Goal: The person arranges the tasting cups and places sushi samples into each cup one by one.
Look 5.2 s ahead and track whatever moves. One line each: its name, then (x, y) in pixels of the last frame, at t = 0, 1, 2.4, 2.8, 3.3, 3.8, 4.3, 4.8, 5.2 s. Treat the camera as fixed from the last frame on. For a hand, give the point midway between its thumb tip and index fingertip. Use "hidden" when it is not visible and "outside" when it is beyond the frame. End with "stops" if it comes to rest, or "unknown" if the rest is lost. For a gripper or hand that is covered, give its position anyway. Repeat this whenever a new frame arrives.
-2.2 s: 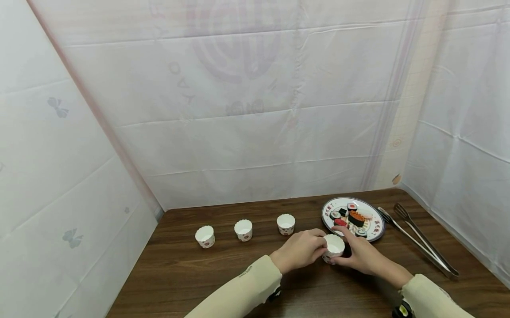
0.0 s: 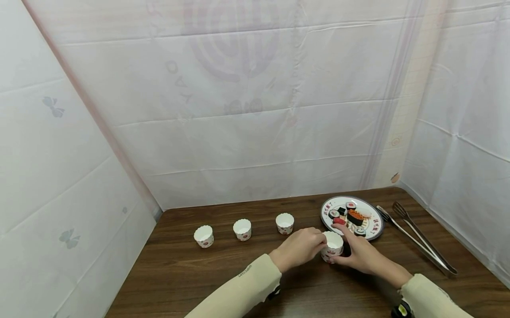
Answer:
white paper cup: (332, 243) (332, 243) (320, 230) (309, 234) (303, 244) (299, 250) stops
left hand: (320, 247) (318, 251) (309, 239) (298, 242) (293, 251) (289, 258) stops

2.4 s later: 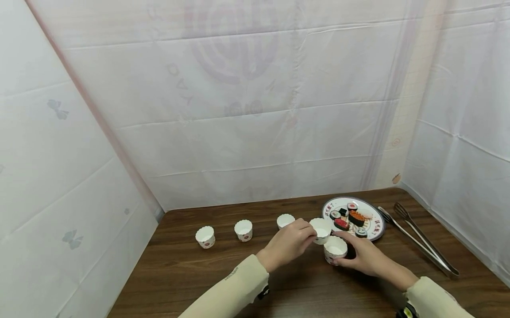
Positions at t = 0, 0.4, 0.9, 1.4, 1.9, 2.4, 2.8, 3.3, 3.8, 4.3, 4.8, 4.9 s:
white paper cup: (320, 231) (309, 234) (304, 244) (300, 250) stops
left hand: (309, 239) (299, 242) (294, 252) (290, 258) (288, 260) (288, 259) (288, 260) (295, 255) (305, 250) (316, 251) (322, 249) (322, 249)

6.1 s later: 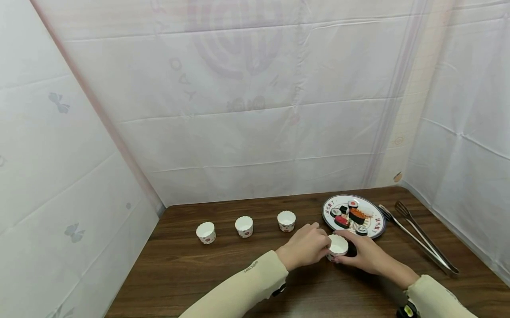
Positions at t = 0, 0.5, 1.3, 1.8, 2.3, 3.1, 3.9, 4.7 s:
white paper cup: (338, 246) (338, 245) (338, 245) (339, 243) (331, 234) (291, 228) (238, 235) (203, 258)
left hand: (322, 252) (322, 250) (321, 249) (321, 245) (314, 235) (273, 230) (221, 241) (184, 267)

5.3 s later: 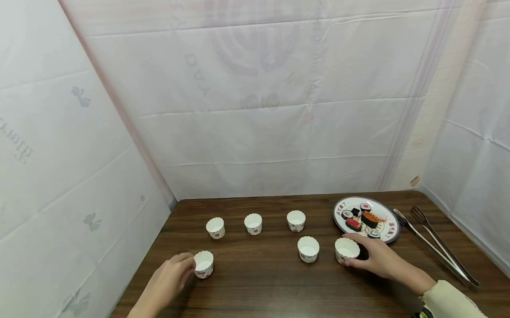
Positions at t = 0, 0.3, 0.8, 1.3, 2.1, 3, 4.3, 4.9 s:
left hand: (186, 273) (186, 276) (187, 268) (186, 265) (211, 247) (271, 237) (332, 250) (335, 254)

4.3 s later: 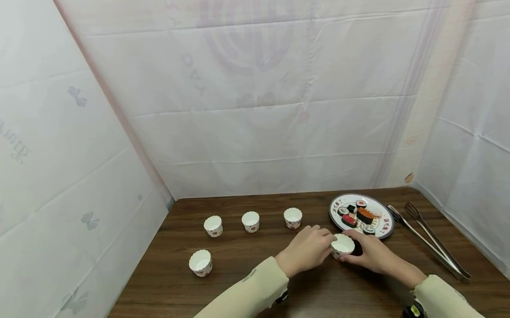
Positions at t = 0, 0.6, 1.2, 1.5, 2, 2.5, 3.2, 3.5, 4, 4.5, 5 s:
white paper cup: (343, 245) (346, 245) (347, 245) (347, 245) (347, 246) (347, 244) (344, 231) (334, 225) (315, 218) (287, 218) (264, 231)
left hand: (327, 246) (331, 250) (330, 254) (331, 255) (332, 254) (332, 252) (329, 237) (320, 231) (303, 225) (276, 225) (254, 238)

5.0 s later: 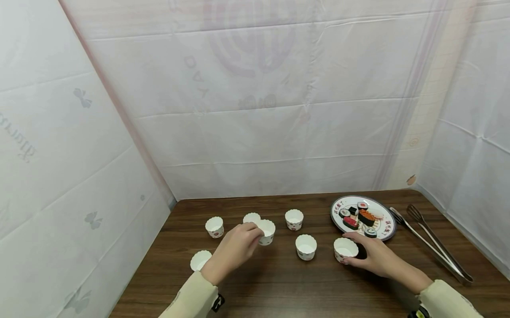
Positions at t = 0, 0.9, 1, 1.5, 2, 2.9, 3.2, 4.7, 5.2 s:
white paper cup: (265, 232) (248, 257) (247, 258) stops
white paper cup: (346, 251) (346, 251) (346, 251) (345, 252) (344, 253) (323, 273) (314, 274) (308, 272) (307, 272)
left hand: (255, 239) (237, 264) (236, 266) (233, 270) (239, 266) (234, 256) (234, 255) (230, 253) (227, 253)

